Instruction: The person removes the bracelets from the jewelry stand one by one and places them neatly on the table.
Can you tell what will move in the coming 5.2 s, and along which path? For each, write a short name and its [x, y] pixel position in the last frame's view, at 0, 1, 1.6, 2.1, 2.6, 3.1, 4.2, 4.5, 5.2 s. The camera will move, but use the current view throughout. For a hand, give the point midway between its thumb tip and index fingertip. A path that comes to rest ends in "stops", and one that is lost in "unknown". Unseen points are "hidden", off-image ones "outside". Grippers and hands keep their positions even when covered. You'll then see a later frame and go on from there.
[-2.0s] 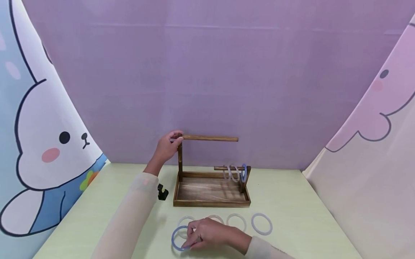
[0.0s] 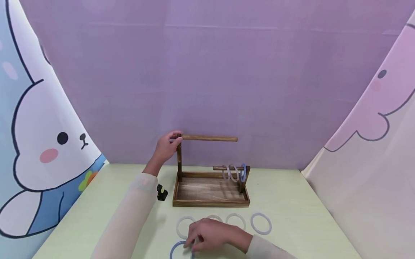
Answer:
translucent beige bangle bracelet: [226, 173] [226, 173] [226, 173] [226, 173] [226, 173] [226, 172] [218, 171] [213, 171] [209, 175]
right hand: [187, 249] [220, 179] [227, 175] [226, 177] [226, 178] [225, 176] [217, 176] [212, 177] [204, 181]

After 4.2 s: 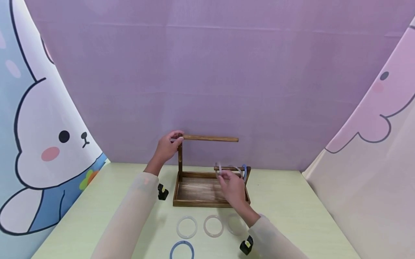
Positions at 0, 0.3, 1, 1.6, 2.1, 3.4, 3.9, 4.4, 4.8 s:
translucent beige bangle bracelet: [219, 171] [214, 171] [209, 175] [206, 179] [205, 184] [206, 221] [207, 241] [212, 251] [213, 252]
right hand: [217, 176] [212, 177] [205, 181] [204, 186] [204, 190] [209, 233] [211, 251] outside outside

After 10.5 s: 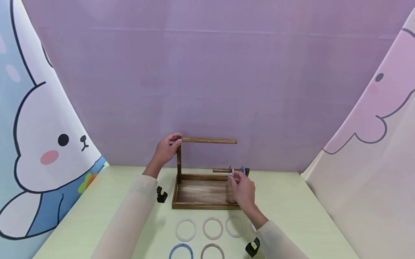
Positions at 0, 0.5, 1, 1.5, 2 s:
translucent beige bangle bracelet: [231, 173] [230, 173] [226, 173] [218, 173] [211, 175]
right hand: [229, 175] [228, 174] [223, 174] [215, 175] [209, 177]

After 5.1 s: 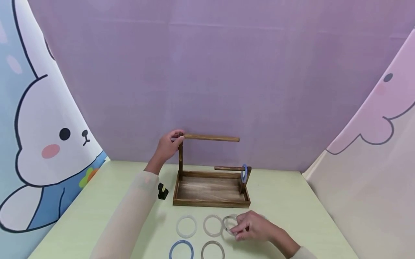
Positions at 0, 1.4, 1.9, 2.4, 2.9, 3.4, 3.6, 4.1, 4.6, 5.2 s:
translucent beige bangle bracelet: [233, 227] [240, 248] stops
right hand: [231, 237] outside outside outside [239, 249] [240, 220] [240, 211] [245, 191] [245, 183] [244, 179]

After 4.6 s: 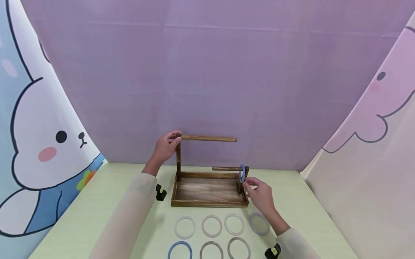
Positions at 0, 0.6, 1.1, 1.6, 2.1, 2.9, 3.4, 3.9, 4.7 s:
blue bangle bracelet: [243, 173] [242, 173] [243, 173] [242, 172] [241, 171] [228, 170] [224, 170] [218, 171] [207, 174]
right hand: [242, 183] [241, 179] [240, 178] [240, 175] [239, 175] [226, 174] [221, 174] [214, 174] [204, 177]

